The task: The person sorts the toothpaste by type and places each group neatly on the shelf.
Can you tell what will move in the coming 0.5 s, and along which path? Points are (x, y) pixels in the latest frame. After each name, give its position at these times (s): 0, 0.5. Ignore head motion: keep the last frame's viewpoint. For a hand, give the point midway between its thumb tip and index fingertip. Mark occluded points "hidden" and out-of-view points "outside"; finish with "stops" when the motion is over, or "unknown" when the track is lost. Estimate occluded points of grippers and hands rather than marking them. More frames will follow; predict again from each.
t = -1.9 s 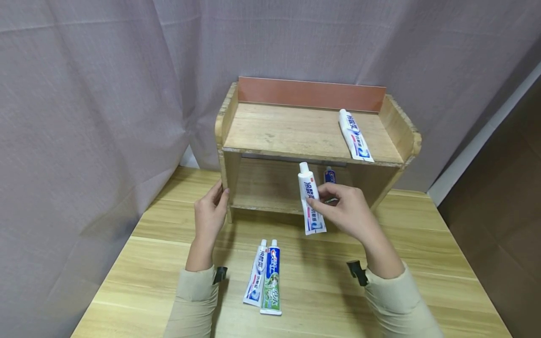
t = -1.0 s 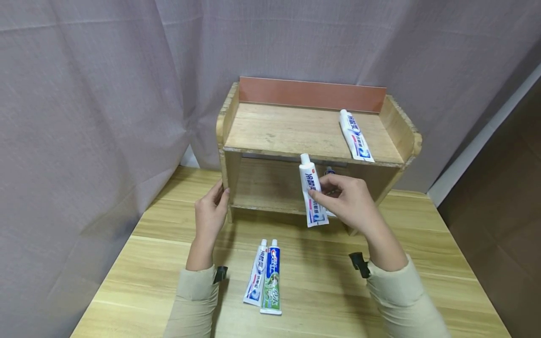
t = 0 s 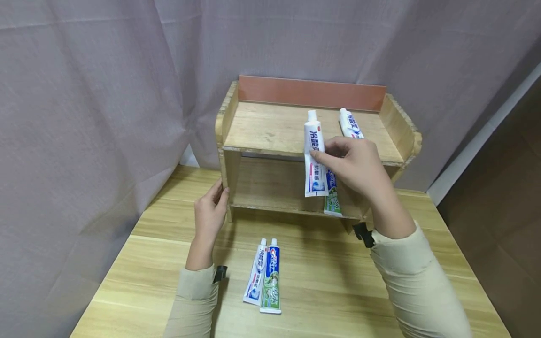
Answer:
white toothpaste tube with blue lettering: (315, 155) (313, 130)
right hand: (324, 154) (322, 126)

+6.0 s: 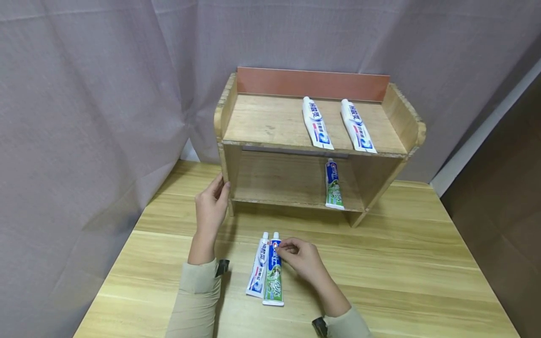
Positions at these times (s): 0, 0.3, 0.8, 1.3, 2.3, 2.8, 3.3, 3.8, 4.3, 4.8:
right hand: (286, 247) (287, 247) (287, 254) (285, 263) (284, 266) (285, 264) (288, 263) stops

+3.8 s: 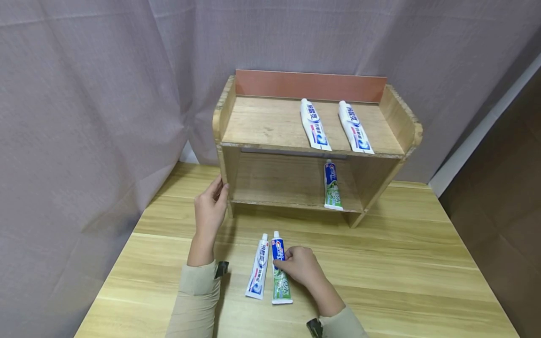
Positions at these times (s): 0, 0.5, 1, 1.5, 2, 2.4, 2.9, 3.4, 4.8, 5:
blue and green Crest toothpaste tube: (280, 269) (280, 268) (281, 266) (282, 264) (282, 261) (282, 260) (283, 259) (283, 256) (287, 249) (288, 247)
right hand: (288, 263) (288, 262) (289, 261) (289, 257) (290, 254) (290, 253) (290, 253) (292, 250) (295, 244) (296, 242)

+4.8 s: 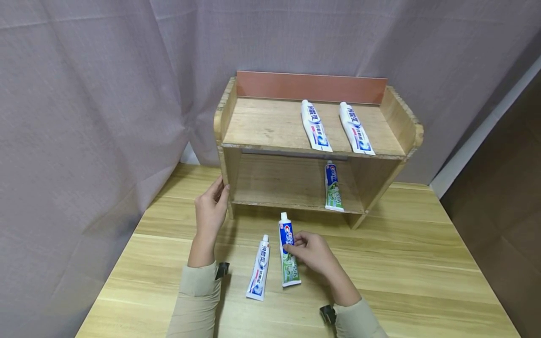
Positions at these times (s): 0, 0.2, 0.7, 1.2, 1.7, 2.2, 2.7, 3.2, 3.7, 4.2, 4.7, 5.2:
blue and green Crest toothpaste tube: (288, 250) (289, 248) (291, 247) (292, 244) (292, 241) (293, 237) (294, 234) (294, 231) (295, 226) (296, 220) (298, 212) (301, 204)
right hand: (296, 245) (297, 244) (299, 241) (300, 240) (301, 237) (301, 234) (302, 230) (303, 228) (304, 224) (304, 218) (307, 208) (310, 201)

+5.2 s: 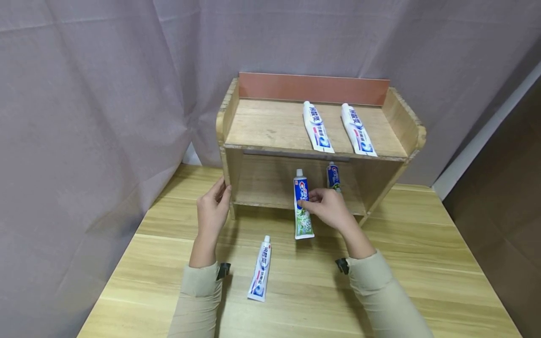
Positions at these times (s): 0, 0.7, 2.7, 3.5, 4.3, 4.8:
blue and green Crest toothpaste tube: (303, 205) (302, 198) (302, 185) stops
right hand: (311, 203) (311, 196) (311, 181) stops

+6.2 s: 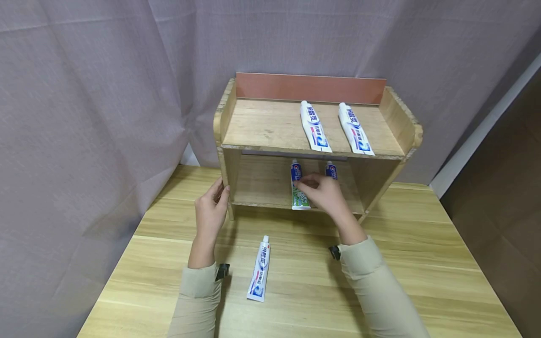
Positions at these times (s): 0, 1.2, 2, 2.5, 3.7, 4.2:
right hand: (307, 183) (307, 196) (306, 208) (299, 220) (279, 252) (274, 263)

